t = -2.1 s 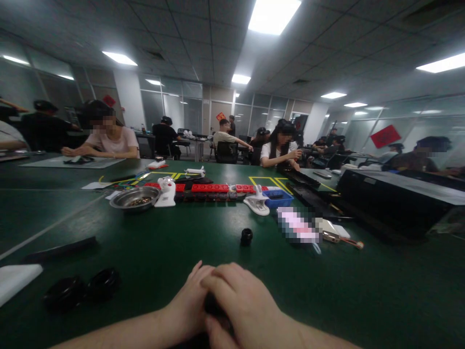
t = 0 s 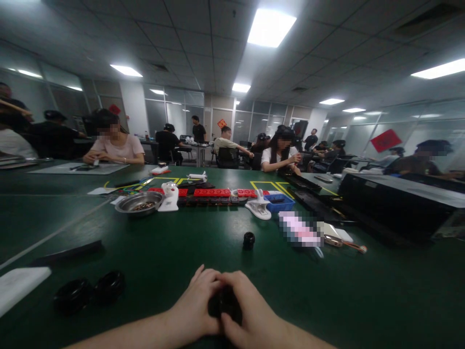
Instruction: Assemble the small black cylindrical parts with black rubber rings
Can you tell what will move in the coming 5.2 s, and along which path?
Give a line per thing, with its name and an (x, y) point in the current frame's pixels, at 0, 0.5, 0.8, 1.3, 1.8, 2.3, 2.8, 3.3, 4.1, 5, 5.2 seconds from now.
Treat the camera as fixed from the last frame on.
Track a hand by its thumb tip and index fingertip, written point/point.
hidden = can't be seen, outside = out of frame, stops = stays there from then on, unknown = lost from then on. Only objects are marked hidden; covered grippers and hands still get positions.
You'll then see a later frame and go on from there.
right hand: (231, 320)/(216, 281) (235, 324)/(219, 276) (224, 318)/(220, 274) (230, 317)/(221, 277) (236, 322)/(218, 279) (235, 324)/(217, 277) (235, 324)/(218, 282) (233, 315)/(223, 273) stops

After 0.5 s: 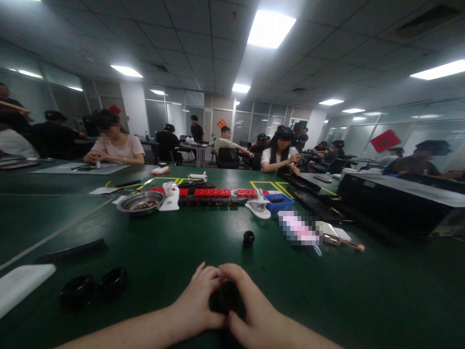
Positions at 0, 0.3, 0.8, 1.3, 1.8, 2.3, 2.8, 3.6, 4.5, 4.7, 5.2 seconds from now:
right hand: (235, 318)/(219, 273) (225, 313)/(220, 271) (231, 312)/(222, 273) (236, 317)/(219, 276) (235, 319)/(218, 273) (235, 318)/(218, 278) (233, 309)/(223, 269) (225, 318)/(224, 270) (225, 313)/(225, 268) (230, 308)/(224, 271) (230, 310)/(224, 270)

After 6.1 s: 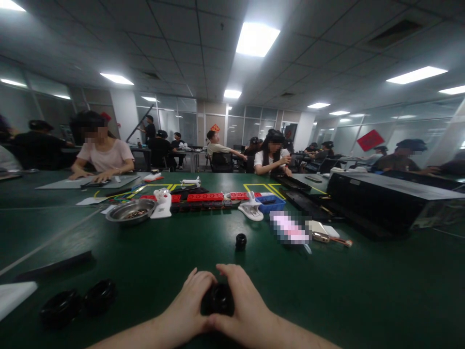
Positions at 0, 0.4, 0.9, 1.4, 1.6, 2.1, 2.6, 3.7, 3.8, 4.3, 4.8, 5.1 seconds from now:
right hand: (213, 325)/(216, 270) (213, 326)/(213, 270) (214, 327)/(216, 266) (215, 324)/(215, 266) (220, 315)/(216, 272) (226, 314)/(213, 276) (218, 315)/(215, 269) (227, 315)/(214, 273) (225, 317)/(216, 271) (220, 316)/(217, 267) (225, 318)/(213, 274) (220, 310)/(216, 274)

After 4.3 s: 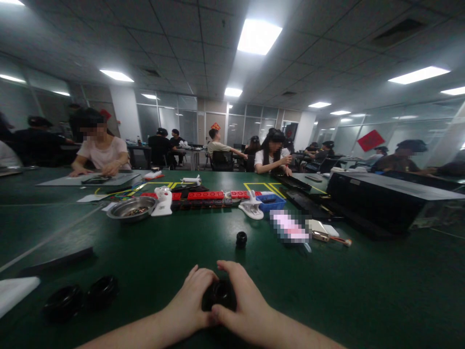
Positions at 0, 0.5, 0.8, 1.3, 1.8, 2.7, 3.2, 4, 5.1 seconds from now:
right hand: (221, 312)/(218, 264) (226, 314)/(215, 270) (221, 306)/(217, 271) (225, 307)/(216, 272) (223, 310)/(214, 273) (222, 308)/(212, 279) (221, 308)/(214, 275) (226, 317)/(215, 268) (216, 316)/(219, 264)

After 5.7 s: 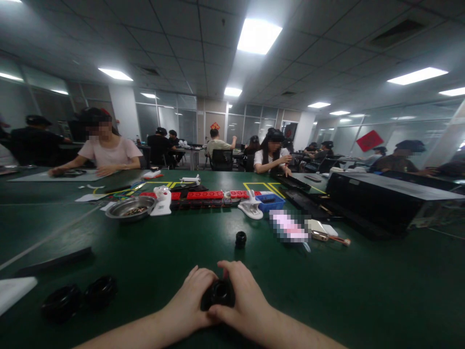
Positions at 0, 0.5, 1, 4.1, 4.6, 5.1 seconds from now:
black cylindrical threaded fitting: (219, 294) (219, 293) (210, 298) hidden hidden (21, 343)
left hand: (221, 316)/(221, 291) (221, 317)/(221, 291) (215, 324)/(215, 291) unknown
right hand: (217, 312)/(216, 265) (217, 310)/(216, 267) (210, 331)/(211, 269) (218, 312)/(211, 284) (228, 280)/(224, 266) (241, 246)/(239, 230)

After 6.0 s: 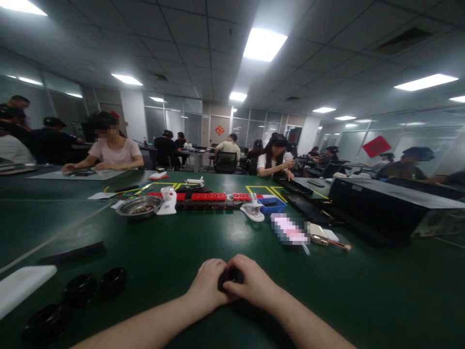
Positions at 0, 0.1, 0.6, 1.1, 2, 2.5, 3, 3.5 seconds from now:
left hand: (236, 296)/(232, 276) (235, 296)/(232, 275) (232, 309)/(233, 286) (244, 311)/(242, 285) (236, 315)/(234, 282) (235, 310)/(232, 282) stops
right hand: (229, 287)/(227, 275) (234, 291)/(224, 277) (235, 293)/(221, 270) (223, 279)/(226, 269) (229, 291)/(230, 273) stops

